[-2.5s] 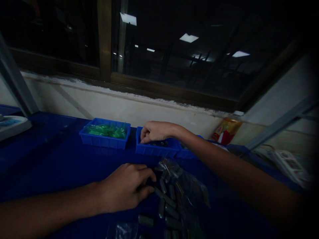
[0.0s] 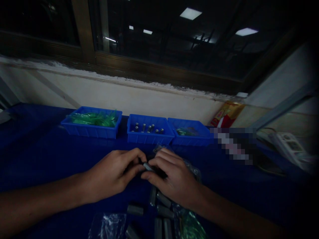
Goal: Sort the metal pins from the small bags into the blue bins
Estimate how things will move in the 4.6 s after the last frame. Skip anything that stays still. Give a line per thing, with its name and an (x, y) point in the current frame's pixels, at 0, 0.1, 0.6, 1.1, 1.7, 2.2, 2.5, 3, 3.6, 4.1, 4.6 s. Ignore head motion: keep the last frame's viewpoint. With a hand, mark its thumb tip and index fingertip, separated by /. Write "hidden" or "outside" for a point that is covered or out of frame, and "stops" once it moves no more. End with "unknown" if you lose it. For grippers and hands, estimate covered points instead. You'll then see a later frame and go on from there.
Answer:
hexagonal metal pin: (148, 167) (148, 165) (148, 164) (147, 161) (147, 154) (147, 152) (147, 155) (146, 156) (145, 155) (147, 145) (139, 126)
left hand: (142, 165)/(146, 165) (142, 162)/(145, 163) (142, 160)/(140, 168) (145, 165)/(146, 161) (145, 155)/(146, 161) (142, 151)/(142, 156) (143, 155)/(143, 160) (143, 154)/(144, 164) (142, 153)/(143, 163) (141, 152)/(138, 167) (142, 152)/(145, 164)
right hand: (142, 175)/(149, 171) (143, 174)/(147, 166) (149, 168)/(150, 164) (149, 165)/(151, 161) (151, 157)/(149, 157) (150, 158)/(149, 149) (153, 156)/(150, 155) (152, 159)/(149, 151) (152, 159)/(150, 149) (155, 146)/(151, 144) (141, 127)/(141, 128)

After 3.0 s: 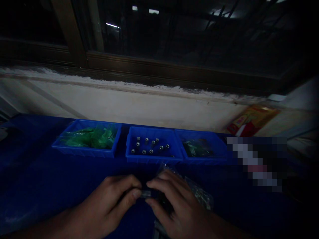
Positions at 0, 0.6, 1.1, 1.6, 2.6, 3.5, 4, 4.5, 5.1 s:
hexagonal metal pin: (145, 193) (144, 192) (146, 186) (140, 147) (139, 150) (137, 155) stops
hexagonal metal pin: hidden hidden hidden hidden hidden (153, 188) (154, 182) (151, 187) (154, 186)
left hand: (141, 189)/(142, 199) (140, 191)/(141, 200) (139, 190)/(135, 206) (140, 190)/(144, 201) (140, 195)/(145, 204) (146, 182)/(146, 189) (147, 190)/(152, 178) (148, 190)/(147, 191) (148, 193)/(153, 183)
right hand: (151, 197)/(148, 188) (152, 200)/(149, 187) (155, 189)/(149, 184) (141, 147)/(141, 147) (136, 146)/(140, 148) (158, 195)/(153, 183) (161, 186)/(156, 181) (157, 194)/(154, 187) (161, 192)/(155, 184)

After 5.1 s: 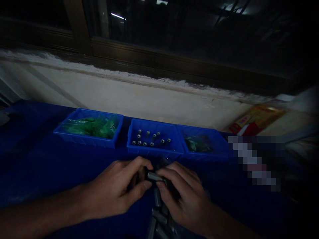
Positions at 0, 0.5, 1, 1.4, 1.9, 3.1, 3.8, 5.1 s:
hexagonal metal pin: (155, 177) (159, 165) (155, 184) (150, 183) (150, 185) (151, 186) (151, 188) (145, 138)
left hand: (148, 182)/(153, 174) (141, 167)/(147, 145) (146, 187)/(154, 178) (144, 184)/(148, 184) (150, 190)/(149, 191) (146, 186)/(146, 194) (143, 185)/(147, 191) (146, 192)/(158, 177)
right hand: (161, 183)/(155, 175) (166, 169)/(160, 162) (165, 187)/(156, 177) (157, 189)/(153, 176) (159, 184)/(155, 186) (159, 190)/(152, 185) (159, 190)/(152, 185) (145, 140)/(143, 139)

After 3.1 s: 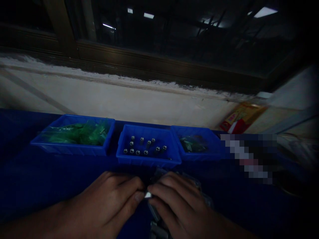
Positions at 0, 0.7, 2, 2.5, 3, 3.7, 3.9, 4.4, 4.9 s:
hexagonal metal pin: (148, 195) (148, 198) (139, 141) (137, 145) stops
hexagonal metal pin: hidden hidden hidden hidden (144, 206) (148, 199) (149, 196) (147, 198) (150, 203)
left hand: (141, 195)/(143, 205) (139, 195)/(143, 201) (142, 203)/(154, 184) (141, 213)/(154, 205) (139, 212)/(145, 201) (144, 200)/(146, 203) (143, 197)/(145, 201) (142, 198)/(142, 204) (142, 201)/(143, 209)
right hand: (157, 199)/(149, 193) (156, 199)/(148, 194) (138, 144)/(137, 143) (158, 151)/(154, 154) (173, 211)/(164, 220) (158, 204)/(148, 202) (158, 198)/(153, 196) (156, 202)/(148, 200) (152, 208)/(147, 200)

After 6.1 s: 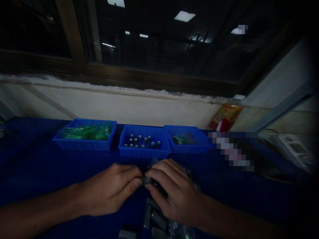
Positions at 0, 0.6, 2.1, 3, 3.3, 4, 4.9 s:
hexagonal metal pin: (146, 180) (145, 177) (144, 176) (145, 177) (146, 175) (145, 166) (141, 140)
left hand: (141, 181)/(139, 188) (140, 176)/(141, 181) (140, 178)/(142, 178) (140, 177)/(141, 179) (141, 182)/(144, 175) (140, 173)/(137, 178) (140, 175)/(141, 177)
right hand: (151, 183)/(147, 179) (150, 183)/(147, 175) (151, 182)/(147, 172) (150, 183)/(147, 177) (150, 179)/(149, 178) (151, 167)/(149, 166) (142, 140)/(144, 141)

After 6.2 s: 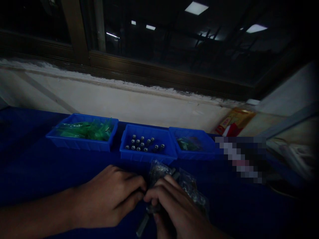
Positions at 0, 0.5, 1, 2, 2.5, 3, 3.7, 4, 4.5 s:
hexagonal metal pin: (154, 208) (150, 183) (145, 181) (145, 185) stops
left hand: (140, 194)/(143, 199) (142, 188)/(148, 183) (142, 183)/(141, 186) (140, 181)/(140, 191) (142, 187)/(142, 193) (143, 192)/(144, 189) (143, 188)/(142, 192) (143, 188)/(144, 189) (143, 190)/(145, 187)
right hand: (162, 210)/(147, 202) (158, 187)/(153, 186) (154, 187)/(148, 179) (150, 187)/(147, 182) (153, 189)/(150, 181) (155, 185)/(149, 185) (152, 186)/(147, 185) (151, 189)/(148, 184) (152, 188)/(149, 187)

